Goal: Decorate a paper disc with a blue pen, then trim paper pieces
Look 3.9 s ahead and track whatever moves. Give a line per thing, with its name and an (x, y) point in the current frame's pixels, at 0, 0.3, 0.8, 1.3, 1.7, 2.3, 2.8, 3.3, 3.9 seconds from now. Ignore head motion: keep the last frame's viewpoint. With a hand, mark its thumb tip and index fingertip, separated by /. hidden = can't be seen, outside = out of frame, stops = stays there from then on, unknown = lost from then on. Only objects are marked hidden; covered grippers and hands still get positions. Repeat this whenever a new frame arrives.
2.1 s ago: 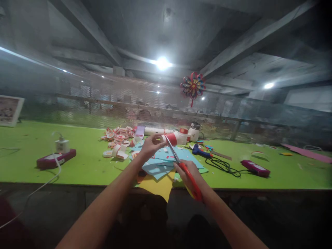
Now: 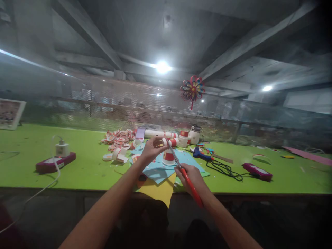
scissors with red and yellow handles: (182, 171) (182, 171) (182, 169) (184, 165) (187, 166) (190, 167) (202, 181) outside outside
white paper cup base disc: (165, 142) (166, 143) (166, 144) (163, 142) (159, 143) (158, 145) (158, 154) (164, 188) (159, 197)
left hand: (169, 148)/(164, 140) (169, 148)/(164, 141) (170, 150)/(166, 141) (163, 143)/(162, 137) (161, 143)/(160, 136) (159, 143)/(160, 139) (156, 151)/(159, 147) (169, 195)/(163, 175) (164, 206)/(159, 184)
right hand: (176, 168)/(176, 174) (176, 168)/(177, 177) (176, 167)/(176, 173) (178, 165)/(184, 174) (181, 165)/(181, 172) (182, 163)/(181, 166) (196, 184)/(183, 171) outside/(180, 226) outside/(178, 239)

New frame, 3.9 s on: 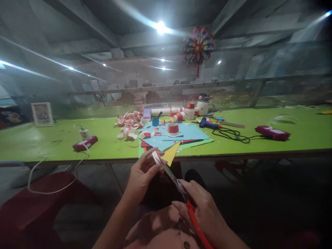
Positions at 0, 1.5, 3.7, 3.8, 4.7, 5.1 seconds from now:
scissors with red and yellow handles: (185, 198) (193, 197) hidden (198, 180) (189, 199) (189, 199)
white paper cup base disc: (157, 158) (165, 161) (167, 170) (161, 159) stops
left hand: (160, 164)/(157, 150) (168, 168)/(162, 148) (169, 175)/(167, 156) (162, 164)/(162, 151) (164, 163)/(161, 151) (165, 165)/(160, 150)
right hand: (177, 201)/(176, 185) (190, 199)/(183, 183) unknown

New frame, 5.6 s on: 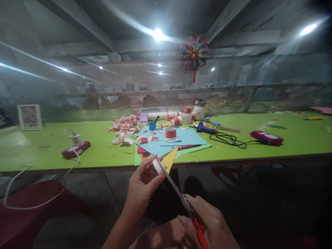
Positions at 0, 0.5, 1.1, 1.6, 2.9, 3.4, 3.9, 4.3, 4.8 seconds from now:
right hand: (183, 217)/(179, 200) (184, 216)/(180, 202) (184, 214)/(180, 202) (183, 214)/(181, 204) (190, 221)/(181, 204) (190, 223)/(182, 209) (186, 222)/(180, 211) (189, 221)/(184, 217) (188, 217)/(180, 212)

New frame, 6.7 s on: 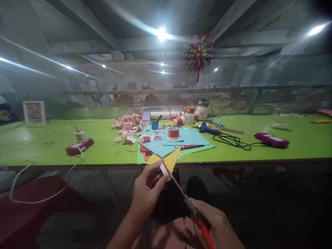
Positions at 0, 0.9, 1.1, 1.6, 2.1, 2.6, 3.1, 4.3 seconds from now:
right hand: (189, 219)/(184, 217) (189, 217)/(183, 217) (191, 218)/(184, 219) (190, 220)/(185, 219) (191, 218)/(186, 219) (190, 219)/(182, 213) (191, 218)/(183, 215) (189, 218)/(181, 210)

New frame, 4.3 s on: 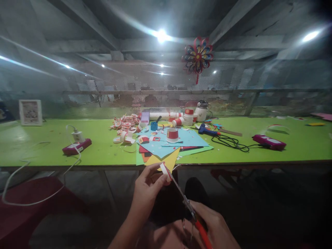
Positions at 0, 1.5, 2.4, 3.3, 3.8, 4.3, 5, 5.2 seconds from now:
right hand: (188, 220)/(180, 212) (188, 219)/(181, 214) (187, 221)/(179, 214) (188, 221)/(180, 215) (189, 222)/(182, 219) (194, 219)/(184, 206) (190, 219)/(182, 210) (190, 220)/(182, 214)

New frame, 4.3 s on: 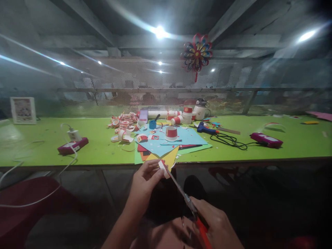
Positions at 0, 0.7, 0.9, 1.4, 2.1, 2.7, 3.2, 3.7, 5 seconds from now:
left hand: (165, 170)/(162, 163) (164, 172)/(161, 164) (164, 173)/(162, 164) (163, 170)/(160, 163) (164, 172)/(162, 165) (165, 173)/(161, 164) (164, 173)/(162, 162) (165, 173)/(161, 162) (165, 177)/(160, 164)
right hand: (193, 217)/(183, 205) (190, 218)/(181, 208) (189, 219)/(182, 212) (191, 218)/(182, 206) (190, 219)/(182, 212) (190, 217)/(182, 209) (189, 218)/(182, 213) (190, 221)/(179, 208) (189, 221)/(181, 215)

